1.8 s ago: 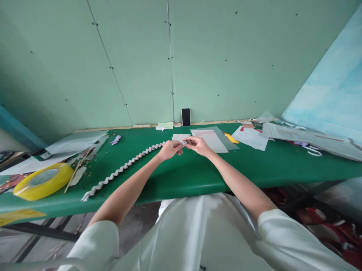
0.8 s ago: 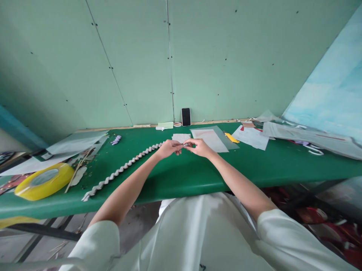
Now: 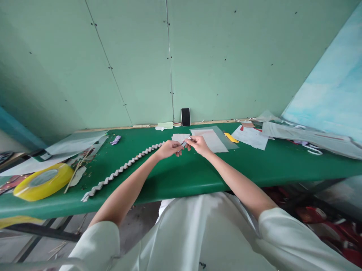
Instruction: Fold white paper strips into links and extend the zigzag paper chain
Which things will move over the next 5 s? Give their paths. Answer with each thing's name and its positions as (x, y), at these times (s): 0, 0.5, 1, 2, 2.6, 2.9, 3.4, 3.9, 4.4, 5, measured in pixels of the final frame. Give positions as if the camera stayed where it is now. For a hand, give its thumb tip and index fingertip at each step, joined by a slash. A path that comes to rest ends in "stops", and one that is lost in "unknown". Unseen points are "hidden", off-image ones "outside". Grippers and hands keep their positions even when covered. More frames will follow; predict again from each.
left hand: (185, 147)/(183, 150) (186, 148)/(183, 150) (186, 147)/(183, 150) (186, 149)/(183, 150) (186, 148)/(184, 150) (185, 146)/(184, 150) (185, 144)/(184, 147) (185, 145)/(184, 148) (182, 143)/(184, 143) (185, 143)/(182, 145)
right hand: (185, 140)/(186, 144) (184, 142)/(184, 142) (184, 146)/(182, 142) (184, 148)/(185, 146) (184, 146)/(185, 146) (182, 145)/(182, 144) (182, 141)/(187, 150) (184, 139)/(185, 148) (193, 131)/(192, 140) (193, 132)/(190, 140)

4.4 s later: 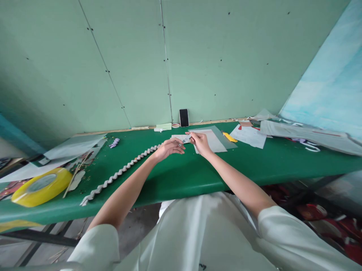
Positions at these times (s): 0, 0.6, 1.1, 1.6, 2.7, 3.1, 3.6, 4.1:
right hand: (191, 132)/(190, 140) (191, 132)/(189, 140) (191, 133)/(186, 139) (190, 133)/(187, 141) (186, 137)/(184, 142) (186, 140)/(180, 136) stops

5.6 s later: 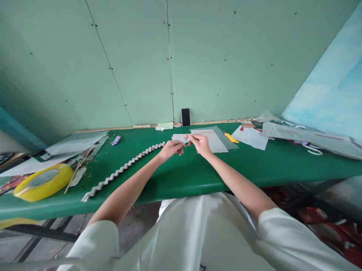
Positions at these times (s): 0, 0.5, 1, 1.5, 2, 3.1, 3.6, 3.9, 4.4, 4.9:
right hand: (189, 135)/(185, 139) (188, 141)/(183, 136) (187, 144)/(180, 138) (189, 145)/(179, 139) (187, 146)/(179, 140) (184, 145)/(184, 147) (187, 141)/(183, 141) (186, 142)/(184, 140) (184, 142)/(184, 141) (182, 142)/(182, 142)

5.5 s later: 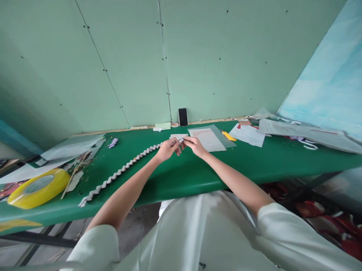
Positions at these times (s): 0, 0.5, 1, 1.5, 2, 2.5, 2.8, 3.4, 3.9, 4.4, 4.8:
white zigzag paper chain: (123, 169) (123, 169) (123, 169) (123, 169) (123, 169) (123, 169) (123, 169) (126, 167) (134, 166) (138, 160) (140, 162)
left hand: (181, 142)/(180, 147) (182, 147)/(180, 151) (181, 142)/(180, 145) (179, 142)/(178, 142) (179, 145)/(180, 145) (176, 147)/(178, 150) (172, 142)/(172, 138) (163, 146)/(162, 145) (173, 146)/(173, 146) (173, 147)/(176, 148) (176, 146)/(177, 146)
right hand: (182, 141)/(182, 145) (181, 144)/(182, 146) (180, 144)/(181, 146) (177, 148)/(176, 146) (180, 145)/(180, 146) (179, 149)/(180, 151) (181, 145)/(183, 149) stops

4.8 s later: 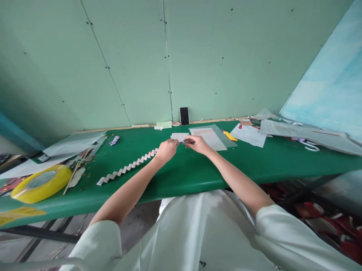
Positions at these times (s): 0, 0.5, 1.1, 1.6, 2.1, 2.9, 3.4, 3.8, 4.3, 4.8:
left hand: (177, 144)/(178, 145) (178, 143)/(179, 144) (178, 150)/(182, 147) (181, 147)/(180, 144) (182, 145)/(184, 140) stops

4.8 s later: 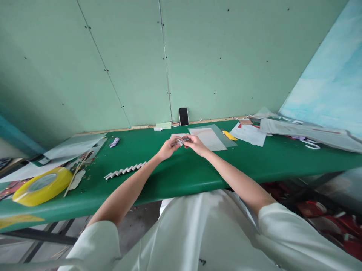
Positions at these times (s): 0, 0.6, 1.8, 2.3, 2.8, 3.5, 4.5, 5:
small folded white paper strip: (183, 140) (183, 141) (181, 141) (183, 140) (184, 140) (183, 148) stops
left hand: (182, 145)/(182, 141) (181, 144)/(181, 139) (179, 143)/(181, 140) (180, 142)/(180, 141) (176, 145)/(181, 144) (181, 152)/(181, 154) stops
right hand: (183, 143)/(182, 141) (181, 142)/(182, 141) (181, 141)/(182, 142) (183, 138)/(183, 139) (185, 139)/(182, 139) (186, 147)/(183, 146) (184, 150)/(182, 149) (184, 150)/(181, 149)

